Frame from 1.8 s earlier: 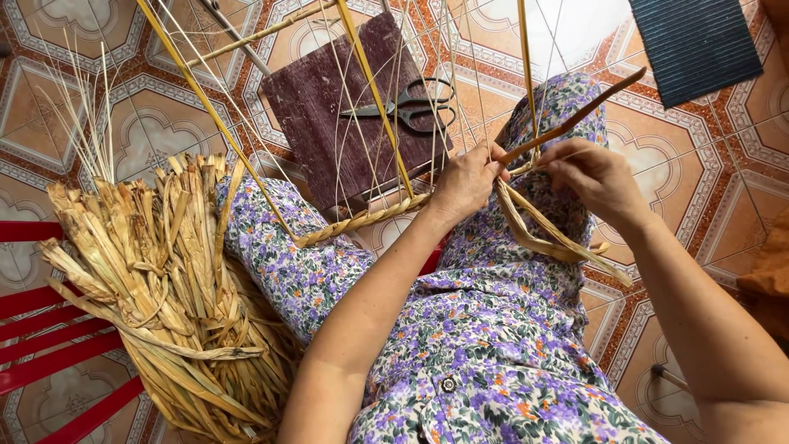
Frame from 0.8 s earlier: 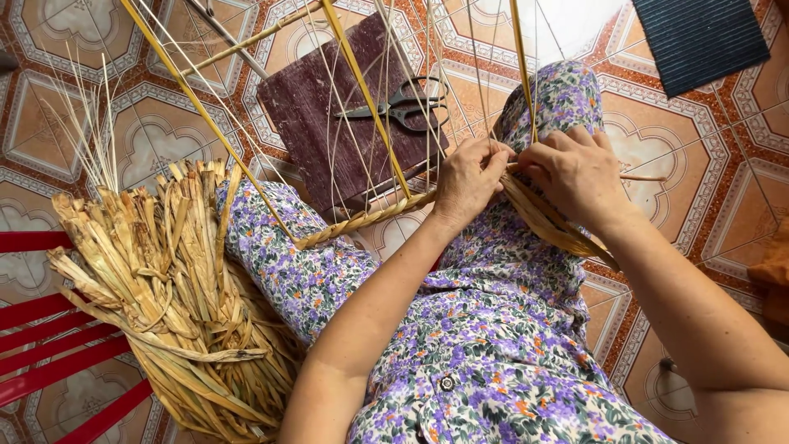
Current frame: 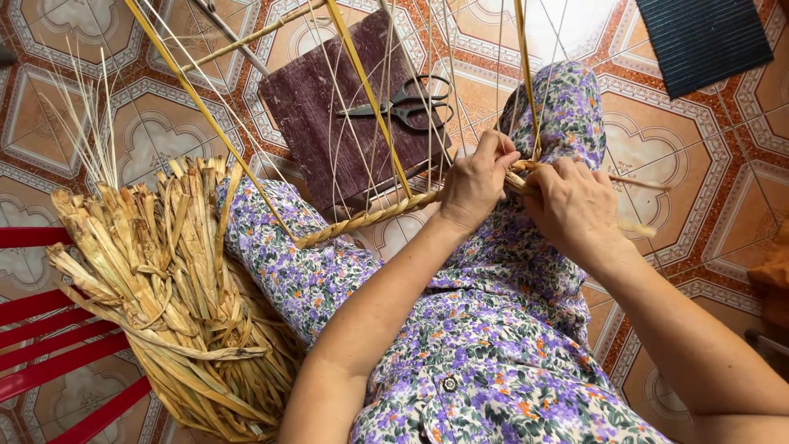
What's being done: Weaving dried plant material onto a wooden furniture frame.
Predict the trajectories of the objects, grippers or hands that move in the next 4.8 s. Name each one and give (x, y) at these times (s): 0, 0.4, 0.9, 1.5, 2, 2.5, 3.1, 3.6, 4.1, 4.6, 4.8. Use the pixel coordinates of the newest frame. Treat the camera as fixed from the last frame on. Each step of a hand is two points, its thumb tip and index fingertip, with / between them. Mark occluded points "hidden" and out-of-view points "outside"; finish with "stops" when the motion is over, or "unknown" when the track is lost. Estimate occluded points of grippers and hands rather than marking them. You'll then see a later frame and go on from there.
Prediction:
dried plant weaving strands: (528, 181) (577, 146) (540, 158) (538, 137) (534, 134) (534, 141) (536, 167) (542, 179) (534, 173) (536, 176) (537, 165)
left hand: (513, 152)/(507, 147) (520, 159)/(522, 152) (528, 169)/(527, 162) (511, 154)/(507, 150) (507, 155)/(504, 150) (505, 147)/(501, 144) (519, 147)/(521, 140) (524, 148)/(521, 156) (520, 152)/(506, 146) (526, 156)/(520, 144) (520, 149)/(516, 144)
right hand: (526, 192)/(537, 184) (541, 159)/(537, 158) (541, 149)/(552, 146) (538, 162)/(543, 158) (525, 148)/(533, 135) (578, 131)/(569, 129) (537, 130)/(541, 121) (538, 161)/(540, 145) (541, 158)/(536, 144) (544, 158)/(536, 140) (543, 176)/(557, 154)

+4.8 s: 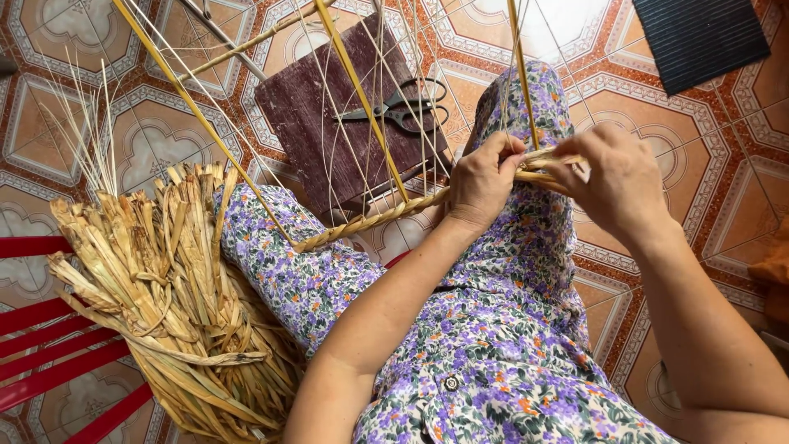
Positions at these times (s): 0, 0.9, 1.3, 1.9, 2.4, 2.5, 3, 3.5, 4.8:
dried plant weaving strands: (538, 169) (548, 161) (524, 140) (543, 154) (554, 160) (553, 161) (539, 171) (539, 152) (487, 125)
left hand: (521, 153)/(517, 148) (541, 162)/(533, 157) (532, 157)/(519, 156) (529, 148)/(522, 147) (534, 160)/(509, 121) (534, 161)/(533, 125) (541, 160)/(546, 148) (529, 167)/(536, 150) (485, 155)/(482, 147)
right hand: (543, 180)/(558, 158) (557, 150)/(553, 147) (530, 136)/(530, 127) (540, 126)/(528, 103) (575, 136)/(579, 132) (568, 142)/(573, 137) (549, 185)/(553, 168) (542, 146)/(544, 138) (529, 173)/(518, 140)

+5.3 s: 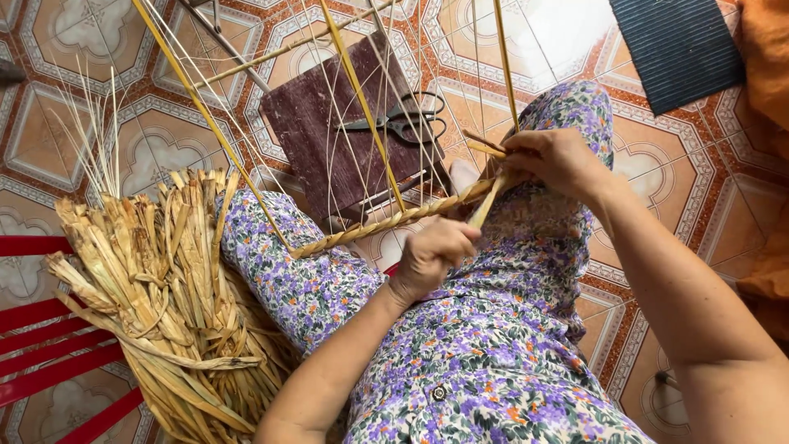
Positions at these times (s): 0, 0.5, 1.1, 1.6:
dried plant weaving strands: (486, 203) (469, 263) (482, 262) (491, 266)
left hand: (450, 240)/(458, 257) (494, 174)/(492, 180) (507, 161)/(504, 162) (487, 177)/(477, 159)

